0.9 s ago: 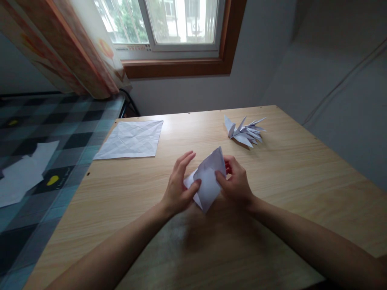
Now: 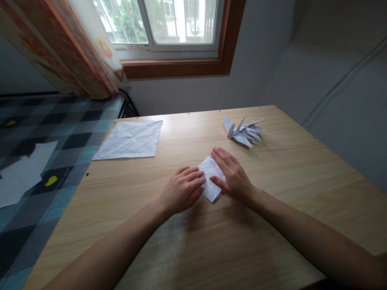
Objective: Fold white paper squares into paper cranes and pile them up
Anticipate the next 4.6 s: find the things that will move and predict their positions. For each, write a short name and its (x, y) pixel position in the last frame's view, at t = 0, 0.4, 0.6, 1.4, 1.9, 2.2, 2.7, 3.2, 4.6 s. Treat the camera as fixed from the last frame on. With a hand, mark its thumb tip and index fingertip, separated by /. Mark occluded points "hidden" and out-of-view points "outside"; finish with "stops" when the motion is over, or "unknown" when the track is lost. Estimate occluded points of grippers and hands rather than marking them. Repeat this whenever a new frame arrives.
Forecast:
folded white paper square: (209, 176) (208, 184) (208, 183) (211, 183) (211, 173) (210, 170) (207, 168) stops
left hand: (203, 187)/(207, 182) (206, 191)/(209, 186) (205, 191)/(208, 186) (204, 191)/(208, 185) (202, 188)/(205, 186) (203, 191)/(205, 190) (203, 189)/(203, 188) (204, 191)/(202, 188) (194, 176)/(197, 172)
right hand: (209, 176)/(209, 155) (201, 198)/(201, 167) (202, 199)/(202, 166) (210, 197)/(211, 164) (218, 176)/(219, 156) (221, 167)/(221, 152) (219, 170)/(218, 158) (214, 183)/(215, 177) (213, 179)/(216, 181)

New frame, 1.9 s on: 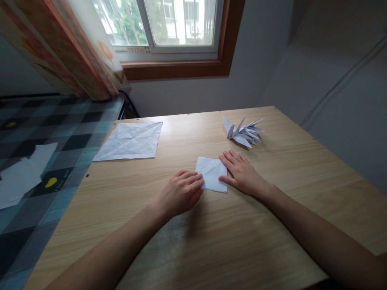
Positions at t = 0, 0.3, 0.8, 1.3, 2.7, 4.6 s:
folded white paper square: (212, 174) (211, 171) (207, 169) (205, 170) (205, 168) (205, 173)
left hand: (203, 189)/(206, 186) (203, 192)/(206, 190) (203, 189)/(204, 189) (204, 192)/(203, 189) (194, 176)/(198, 173) (196, 182)/(200, 180)
right hand: (218, 177)/(219, 157) (222, 168)/(222, 153) (219, 171)/(218, 159) (215, 184)/(216, 178) (213, 180)/(216, 181) unknown

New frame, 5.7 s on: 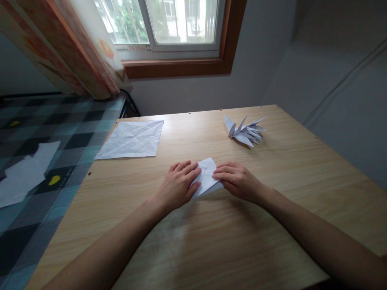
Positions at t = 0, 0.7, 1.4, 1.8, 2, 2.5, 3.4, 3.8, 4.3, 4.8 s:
left hand: (199, 183)/(202, 172) (204, 193)/(204, 174) (205, 195)/(204, 174) (205, 195)/(204, 174) (204, 193)/(204, 174) (204, 192)/(205, 173) (200, 184)/(202, 175) (207, 197)/(206, 174) (197, 180)/(201, 176) (193, 180)/(196, 178)
right hand: (221, 179)/(212, 180) (212, 186)/(211, 190) (222, 180)/(219, 186) (222, 178)/(217, 180) (221, 179)/(211, 173) (213, 197)/(218, 191) (217, 186)/(219, 191) (218, 183)/(218, 188) (219, 189)/(216, 177) (220, 176)/(218, 170)

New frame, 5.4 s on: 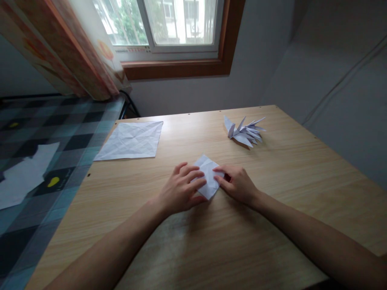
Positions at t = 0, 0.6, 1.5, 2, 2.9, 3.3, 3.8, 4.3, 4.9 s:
left hand: (207, 199)/(206, 184) (202, 185)/(199, 188) (199, 182)/(204, 179) (200, 182)/(202, 181) (195, 176)/(196, 175) (194, 176)/(193, 170) (193, 175)/(193, 169) (194, 175)/(195, 171) (197, 178)/(198, 179)
right hand: (218, 177)/(213, 171) (219, 184)/(213, 178) (213, 183)/(212, 181) (212, 183)/(206, 181) (212, 183)/(216, 188) (211, 181)/(209, 164) (212, 180)/(210, 157) (217, 169)/(210, 162) (208, 188)/(199, 180)

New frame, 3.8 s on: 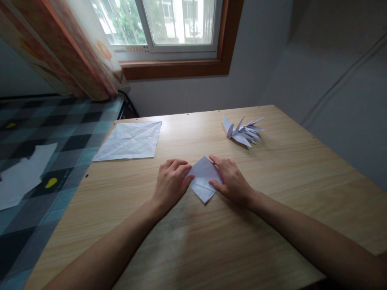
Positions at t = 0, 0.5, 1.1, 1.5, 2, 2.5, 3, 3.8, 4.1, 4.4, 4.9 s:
folded white paper square: (204, 179) (205, 182) (202, 182) (204, 181) (209, 176) (209, 175) (205, 174) (206, 172) (203, 171) stops
left hand: (192, 175)/(192, 169) (193, 176)/(194, 171) (196, 179)/(197, 179) (197, 180)/(193, 184) (203, 192)/(199, 192) (207, 203)/(210, 197) (204, 193)/(201, 184) (206, 201)/(205, 193) (202, 186)/(201, 180) (196, 182)/(200, 182) (199, 186)/(198, 188)
right hand: (211, 180)/(208, 157) (216, 169)/(209, 162) (207, 188)/(197, 180) (210, 190)/(211, 188) (220, 175)/(214, 170) (214, 172)/(210, 158) (217, 186)/(210, 180) (221, 169)/(213, 163) (220, 171)/(210, 164) (220, 170)/(211, 165) (203, 193)/(203, 190)

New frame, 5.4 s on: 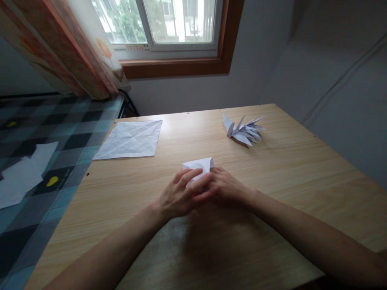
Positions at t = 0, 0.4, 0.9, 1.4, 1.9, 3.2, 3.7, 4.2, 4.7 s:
folded white paper square: (199, 170) (202, 171) (201, 173) (200, 172) (197, 176) (206, 170) stops
left hand: (204, 192)/(214, 189) (192, 193)/(201, 182) (195, 180)/(190, 182) (195, 173)/(194, 156) (184, 162)/(182, 168) (203, 188)/(201, 181) (201, 185)/(202, 179) stops
right hand: (202, 193)/(198, 188) (208, 185)/(201, 185) (210, 186)/(210, 188) (214, 179)/(204, 183) (211, 186)/(201, 191) (209, 189)/(204, 190) (205, 194)/(203, 194) (214, 181)/(211, 185) (213, 179)/(215, 183)

